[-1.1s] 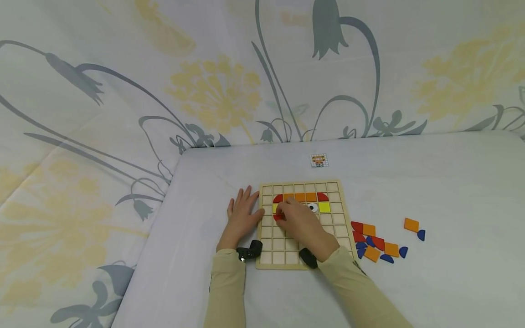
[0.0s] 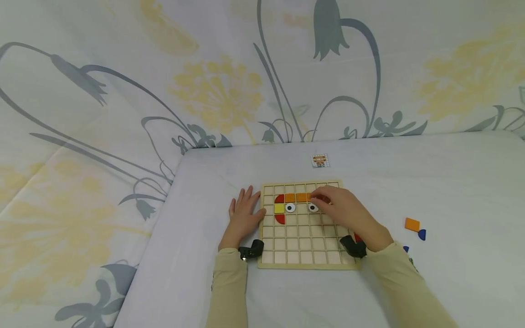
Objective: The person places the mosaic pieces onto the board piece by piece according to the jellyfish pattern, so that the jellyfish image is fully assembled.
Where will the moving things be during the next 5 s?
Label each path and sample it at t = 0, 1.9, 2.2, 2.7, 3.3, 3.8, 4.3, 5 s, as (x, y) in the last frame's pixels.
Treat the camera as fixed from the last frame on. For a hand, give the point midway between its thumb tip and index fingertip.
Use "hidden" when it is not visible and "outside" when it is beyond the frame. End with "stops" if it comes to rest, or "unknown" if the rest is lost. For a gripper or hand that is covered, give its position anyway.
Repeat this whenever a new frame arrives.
orange square tile: hidden (370, 229) (369, 228) (368, 229) (350, 220) (324, 219) (305, 220) (290, 219)
right hand: (312, 200) (371, 228) (368, 228) (367, 227) (347, 216) (323, 215) (304, 215) (293, 216)

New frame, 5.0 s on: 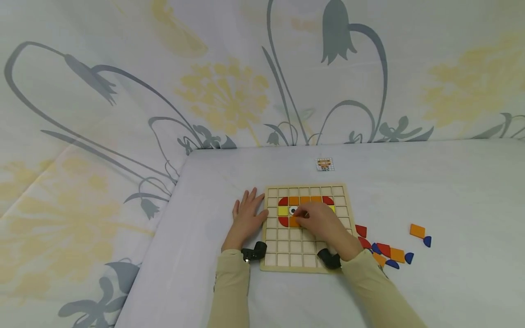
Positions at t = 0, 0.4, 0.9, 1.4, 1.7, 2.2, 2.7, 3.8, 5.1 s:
orange square tile: (418, 231) (418, 231) (418, 231) (418, 231) (418, 231) (418, 231) (418, 231) (420, 229) (328, 223)
right hand: (297, 218) (296, 220) (296, 216) (316, 215) (333, 216) (370, 215) (412, 220) (412, 230) (329, 221)

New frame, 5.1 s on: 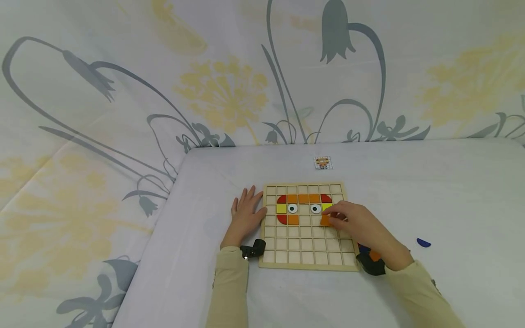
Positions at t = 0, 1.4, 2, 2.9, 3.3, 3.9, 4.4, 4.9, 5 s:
orange square tile: (326, 220) (304, 220) stops
orange square tile: (395, 251) (395, 251) (395, 251) (395, 251) (395, 249) (393, 244) (375, 231) (345, 223) (341, 223)
right hand: (327, 218) (308, 215) (333, 214) (389, 241) (392, 251) (390, 244) (371, 230) (344, 221) (340, 221)

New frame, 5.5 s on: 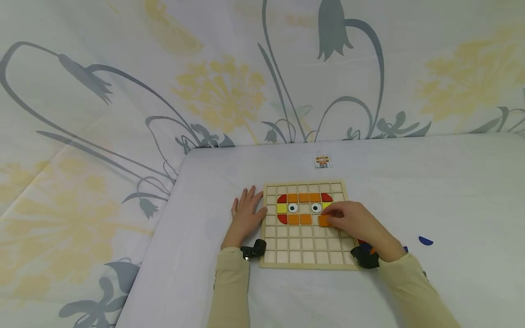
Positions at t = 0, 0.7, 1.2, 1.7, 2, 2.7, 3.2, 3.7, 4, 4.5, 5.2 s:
red quarter-circle tile: (360, 226) (360, 226) (360, 226) (360, 226) (360, 226) (362, 215) (359, 212) (352, 203) (341, 209) (334, 217) (331, 217)
right hand: (325, 217) (321, 216) (323, 212) (346, 204) (354, 212) (362, 217) (358, 214) (349, 207) (342, 209) (334, 215) (330, 218)

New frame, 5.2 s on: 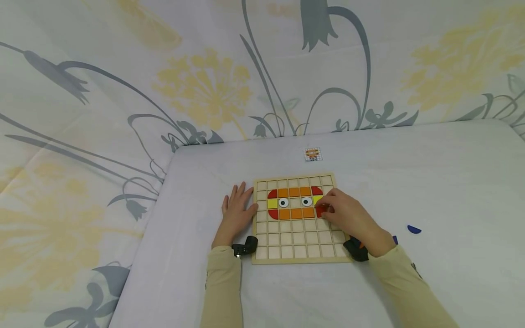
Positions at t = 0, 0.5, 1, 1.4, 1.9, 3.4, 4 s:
right hand: (320, 212) (320, 212) (320, 212) (319, 212) (325, 206) (362, 244) (363, 239)

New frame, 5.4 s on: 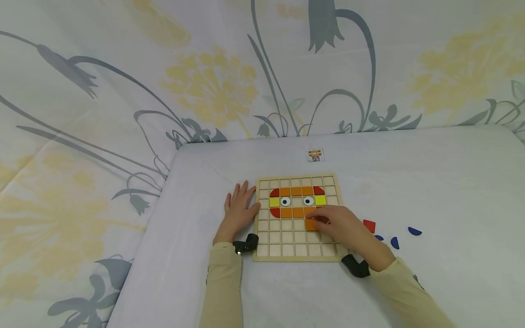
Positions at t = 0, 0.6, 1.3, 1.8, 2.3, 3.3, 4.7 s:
orange square tile: (311, 224) (300, 224) stops
red quarter-circle tile: (370, 226) (370, 226) (370, 226) (370, 226) (370, 226) (373, 223) (318, 211)
right hand: (311, 221) (301, 220) (300, 222) (321, 210) (349, 210) (370, 226) (315, 216)

